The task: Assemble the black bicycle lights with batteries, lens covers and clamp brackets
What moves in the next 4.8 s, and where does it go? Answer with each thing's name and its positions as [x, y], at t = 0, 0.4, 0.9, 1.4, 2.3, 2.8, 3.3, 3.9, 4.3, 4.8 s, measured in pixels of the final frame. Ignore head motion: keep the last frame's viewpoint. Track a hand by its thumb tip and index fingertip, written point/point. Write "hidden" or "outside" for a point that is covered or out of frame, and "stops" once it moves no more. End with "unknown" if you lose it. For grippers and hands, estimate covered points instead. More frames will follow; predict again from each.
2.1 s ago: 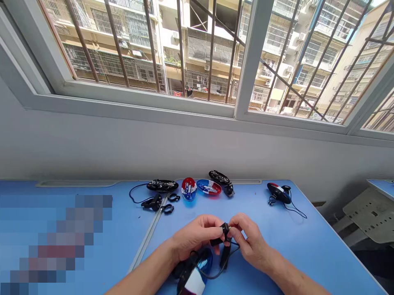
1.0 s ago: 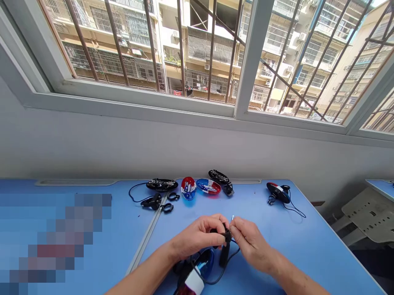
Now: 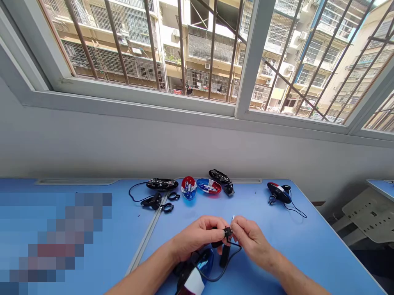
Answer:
black wired switch with clamp bracket: [223, 236] [223, 234] [222, 234] [222, 232] [225, 224] [225, 224] [225, 225] stops
left hand: [230, 236]/[224, 244] [229, 234]/[223, 243] [228, 231]/[223, 240] [229, 226]/[225, 233] [225, 218]/[225, 219] [226, 218]/[223, 219] [227, 219]/[223, 220] [227, 219]/[222, 221] [226, 219]/[221, 221] [229, 222]/[225, 223]
right hand: [232, 224]/[237, 242] [231, 227]/[232, 234] [230, 227]/[230, 231] [231, 226]/[231, 230] [232, 221]/[233, 224] [231, 221]/[232, 224] [234, 221]/[232, 223] [234, 220]/[233, 227] [235, 220]/[230, 223] [236, 221]/[236, 234]

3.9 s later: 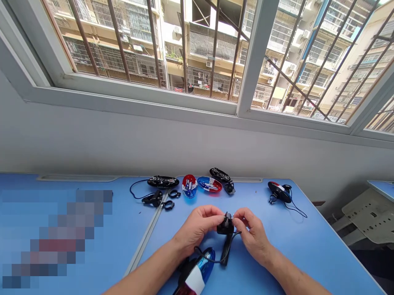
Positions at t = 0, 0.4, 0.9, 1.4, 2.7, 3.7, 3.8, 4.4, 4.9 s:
black wired switch with clamp bracket: [226, 224] [226, 225] [228, 226] [228, 226] [211, 212] [212, 215] [213, 214] [215, 223] [220, 230]
black-handled screwdriver: [228, 241] [228, 241] [228, 241] [228, 241] [253, 199] [243, 210] [243, 210] [243, 217] [245, 218]
left hand: [228, 217]/[223, 219] [227, 217]/[222, 219] [229, 220]/[225, 221] [229, 225]/[227, 224] [212, 205]/[207, 206] [213, 206]/[208, 208] [213, 206]/[208, 207] [218, 216]/[213, 216] [217, 228]/[216, 218]
right hand: [234, 218]/[233, 225] [236, 219]/[231, 221] [237, 220]/[237, 232] [234, 217]/[241, 234] [258, 206]/[252, 199] [255, 216]/[246, 210] [254, 216]/[246, 209] [250, 220]/[244, 217] [251, 226]/[244, 220]

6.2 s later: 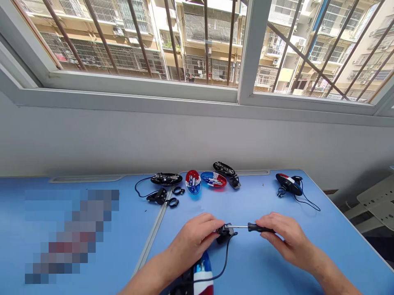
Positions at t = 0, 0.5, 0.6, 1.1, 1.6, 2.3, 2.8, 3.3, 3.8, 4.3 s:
left hand: [214, 230]/[225, 231] [215, 232]/[225, 233] [214, 233]/[224, 235] [212, 234]/[222, 236] stops
right hand: [265, 233]/[256, 225] [266, 235]/[257, 228] [265, 235]/[259, 229] [264, 235]/[260, 232] [264, 236]/[261, 233] [264, 236]/[260, 232] [262, 235]/[255, 232] [259, 229]/[255, 233] [263, 230]/[255, 223] [261, 226]/[256, 232]

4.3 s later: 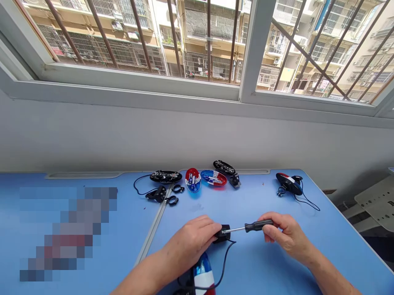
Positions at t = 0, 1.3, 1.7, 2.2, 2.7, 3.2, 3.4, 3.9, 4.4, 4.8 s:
left hand: [212, 230]/[222, 236] [209, 235]/[213, 237] [211, 232]/[212, 240] [209, 228]/[212, 237] [209, 229]/[213, 237] stops
right hand: [261, 225]/[256, 231] [264, 225]/[257, 224] [263, 227]/[257, 225] [264, 225]/[256, 221] [262, 225]/[255, 221] [264, 228]/[257, 230] [264, 227]/[258, 233] [263, 228]/[256, 228] [264, 227]/[257, 230] [263, 222]/[261, 234]

